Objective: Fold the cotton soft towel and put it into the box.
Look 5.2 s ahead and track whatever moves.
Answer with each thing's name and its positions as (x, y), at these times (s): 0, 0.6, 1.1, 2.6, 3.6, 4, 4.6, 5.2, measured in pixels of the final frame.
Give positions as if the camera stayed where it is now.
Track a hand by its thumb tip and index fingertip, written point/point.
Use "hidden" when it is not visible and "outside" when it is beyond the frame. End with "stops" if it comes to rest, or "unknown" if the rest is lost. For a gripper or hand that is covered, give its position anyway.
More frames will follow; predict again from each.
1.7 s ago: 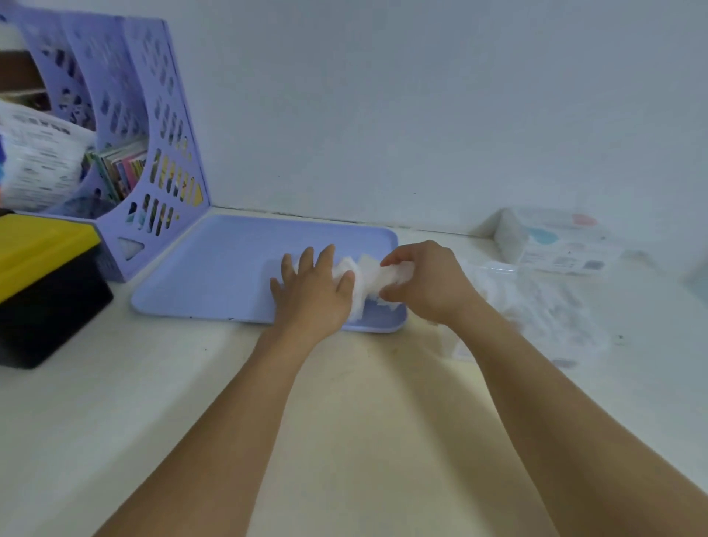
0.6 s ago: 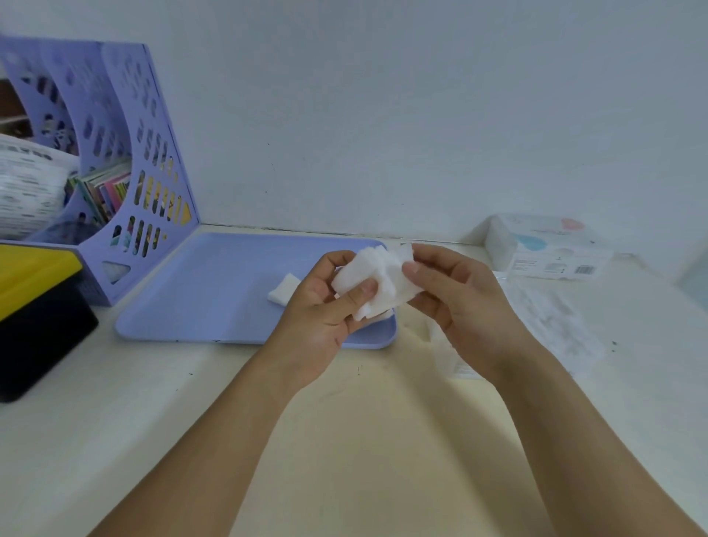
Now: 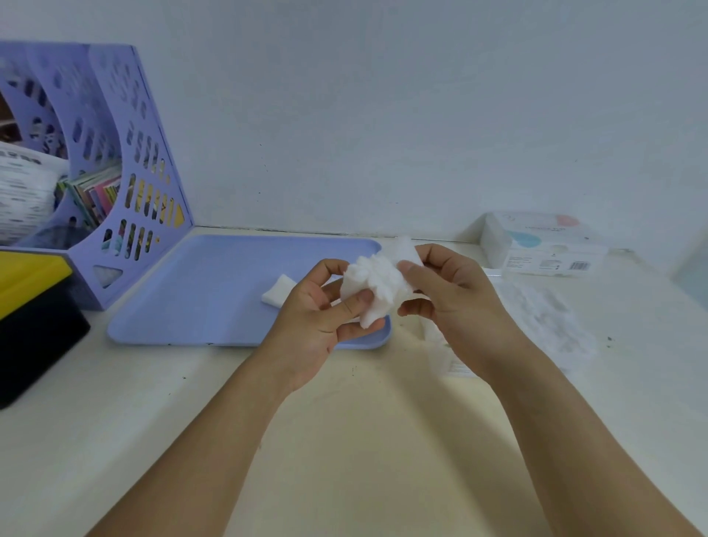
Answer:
thick stack of white cotton pads: (378, 282) (386, 284) (378, 294) (391, 280) (383, 303) (386, 304) (376, 313) (371, 319)
left hand: (368, 296)/(359, 274) (378, 298)/(373, 276) (403, 314)/(401, 287) (381, 292)/(379, 269) (374, 271)/(411, 285) (359, 278)/(407, 287) (381, 285)/(400, 289) (406, 315)/(413, 309)
right hand: (406, 266)/(392, 273) (405, 272)/(407, 277) (389, 315)/(376, 319) (419, 265)/(411, 266) (366, 359)/(360, 255) (358, 342)/(364, 275) (355, 350)/(365, 249) (343, 359)/(346, 268)

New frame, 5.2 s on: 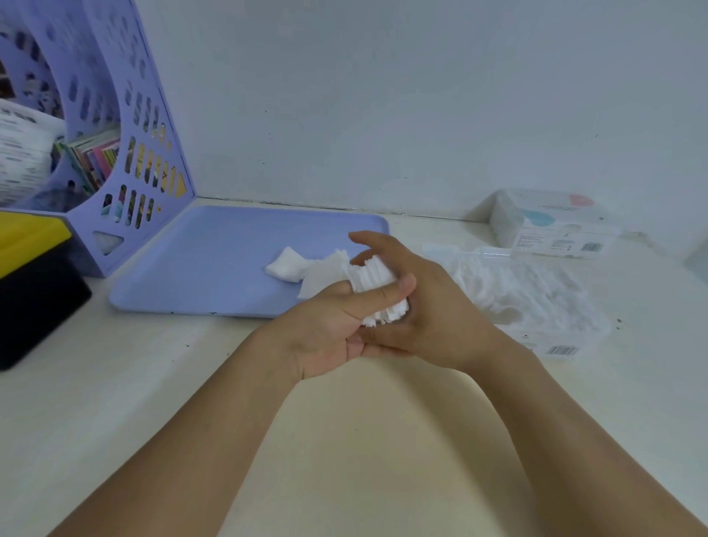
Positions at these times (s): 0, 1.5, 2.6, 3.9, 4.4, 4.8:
thick stack of white cotton pads: (379, 290) (401, 269) (388, 281) hidden hidden hidden
left hand: (417, 285)/(423, 280) (377, 252)/(411, 258) (382, 294)/(384, 275) (476, 330)/(466, 322) (471, 330)/(464, 324) (457, 323)/(441, 317)
right hand: (350, 330)/(354, 237) (360, 302)/(377, 222) (386, 269)/(375, 235) (487, 319)/(509, 308) (477, 307)/(501, 286) (458, 303)/(506, 321)

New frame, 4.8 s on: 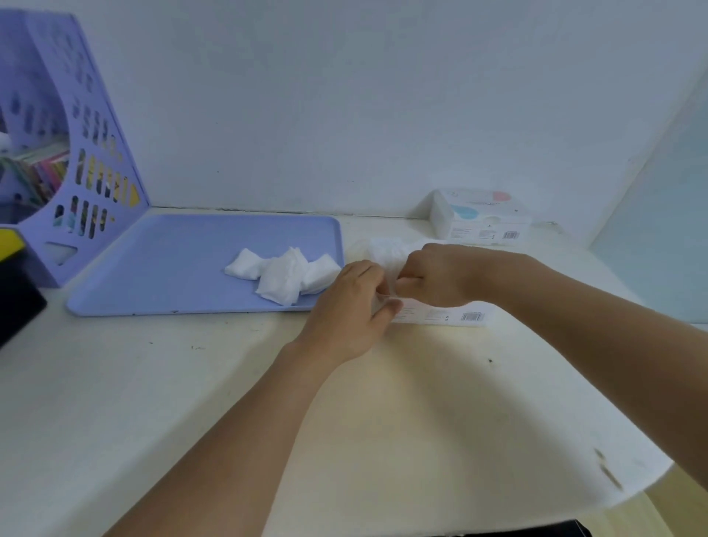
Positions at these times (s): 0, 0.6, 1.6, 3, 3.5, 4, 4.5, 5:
stack of white cotton pads: (282, 277) (276, 278) (278, 263) (293, 256) (294, 252) (296, 258) (299, 262) (299, 263)
left hand: (396, 302)/(382, 297) (257, 267)/(249, 241) (249, 220)/(255, 222) (280, 244)/(302, 243) (274, 236)/(303, 236) (286, 246)/(301, 238) (290, 246)/(304, 245) (277, 239)/(304, 238)
right hand: (393, 284)/(431, 295) (271, 260)/(298, 264) (284, 264)/(282, 249) (297, 243)/(299, 218) (301, 238)/(305, 222) (288, 247)/(281, 229) (300, 240)/(294, 241) (301, 242)/(292, 227)

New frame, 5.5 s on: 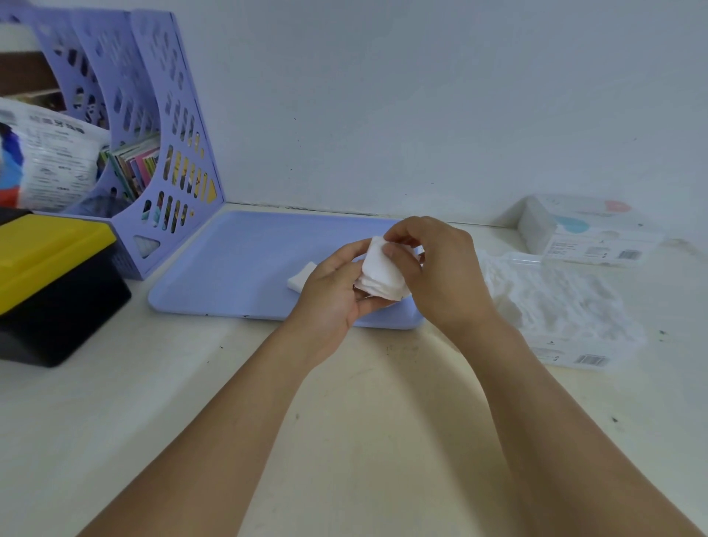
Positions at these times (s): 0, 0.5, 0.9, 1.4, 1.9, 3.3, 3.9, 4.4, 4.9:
stack of white cotton pads: (382, 270) (376, 263) (302, 246) (307, 255) (346, 243) (347, 253) (345, 251) (354, 244) (360, 248)
small bunch of white cotton pads: hidden (390, 299) (371, 291) (379, 286) (373, 272) (368, 279) (362, 278) (375, 269) (384, 268)
left hand: (367, 269)/(385, 248) (367, 256)/(375, 246) (300, 240)/(306, 238) (303, 249)/(302, 247) (353, 255)/(350, 243) (353, 249)/(362, 254) (332, 250)/(345, 249) (343, 236)/(352, 238) (357, 243)/(361, 248)
right hand: (395, 244)/(386, 241) (401, 237)/(389, 218) (384, 279)/(385, 285) (385, 310)/(382, 279) (374, 298)/(369, 252) (383, 278)/(356, 249) (366, 285)/(361, 270) (379, 278)/(378, 274) (382, 279)/(382, 253)

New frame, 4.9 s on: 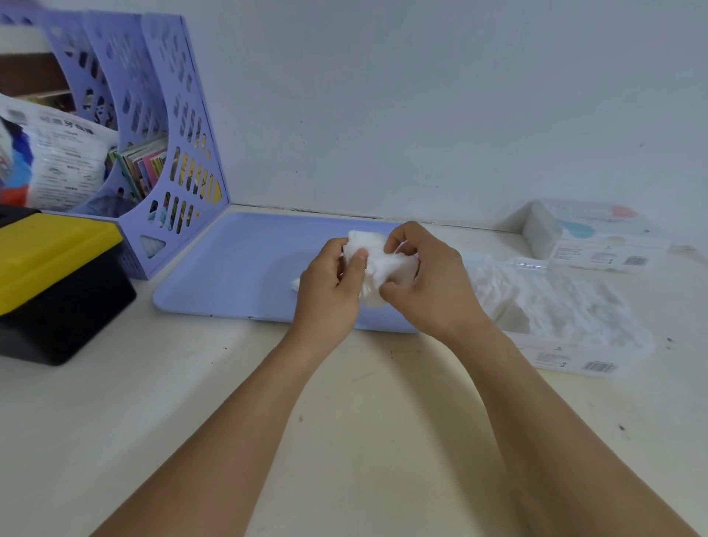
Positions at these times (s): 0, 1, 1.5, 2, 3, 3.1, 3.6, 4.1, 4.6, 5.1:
stack of white cotton pads: (365, 250) (353, 245) (372, 256) (378, 263) (376, 263) (391, 270) (403, 276) (463, 217) (527, 243) (551, 263)
small bunch of white cotton pads: (389, 271) (383, 286) (394, 265) hidden hidden hidden hidden hidden hidden hidden
small white cotton pad: (297, 283) (297, 283) (297, 283) (297, 283) (387, 269) (404, 274) hidden hidden hidden hidden
left hand: (363, 245)/(366, 251) (340, 241)/(343, 238) (380, 247)/(372, 245) (391, 260)/(384, 248) (386, 260)/(380, 250) (398, 268)/(397, 261) (407, 260)/(417, 269) (479, 220)/(483, 194) (517, 212)/(531, 201) (494, 227)/(483, 233)
right hand: (387, 282)/(387, 255) (389, 295)/(391, 281) (382, 284)/(390, 242) (416, 217)/(361, 257) (387, 265)/(382, 264) (400, 270)/(399, 277) (417, 268)/(415, 294) (486, 164)/(454, 202) (537, 194)/(505, 198) (542, 223)/(534, 240)

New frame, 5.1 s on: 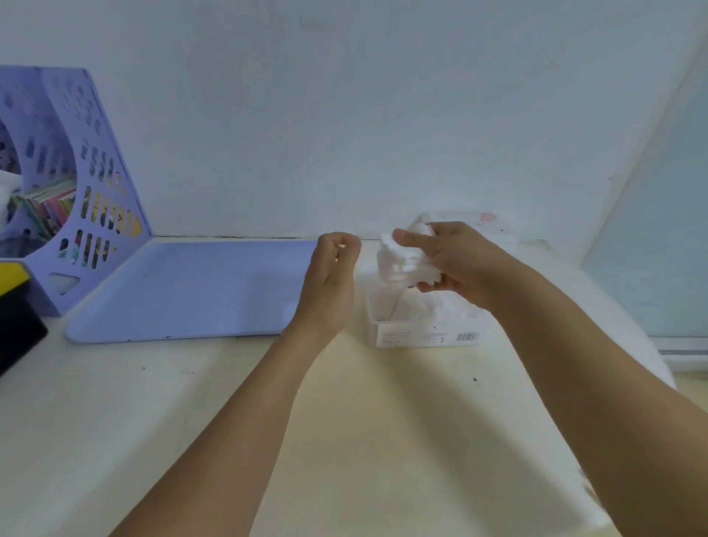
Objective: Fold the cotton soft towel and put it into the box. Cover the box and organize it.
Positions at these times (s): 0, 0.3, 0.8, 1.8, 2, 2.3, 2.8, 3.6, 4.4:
stack of white cotton pads: (405, 260) (390, 300) (393, 294) hidden hidden hidden hidden hidden hidden
clear plastic box with hinged lid: (426, 312) (426, 312) (426, 312) (426, 312) (426, 312) (426, 312) (426, 312) (403, 305) (405, 312)
left hand: (357, 236)/(357, 242) (367, 307)/(362, 275) (393, 312)/(386, 286) (381, 299)/(381, 314) (384, 308)/(383, 308) (386, 289)/(380, 262) (421, 296)/(417, 263) (345, 231)/(338, 250) (387, 320)/(361, 278)
right hand: (389, 231)/(395, 244) (368, 288)/(380, 288) (390, 289)/(406, 277) (386, 328)/(379, 311) (374, 329)/(390, 310) (439, 279)/(461, 251) (429, 288)/(448, 263) (442, 273)/(435, 266) (422, 326)/(423, 284)

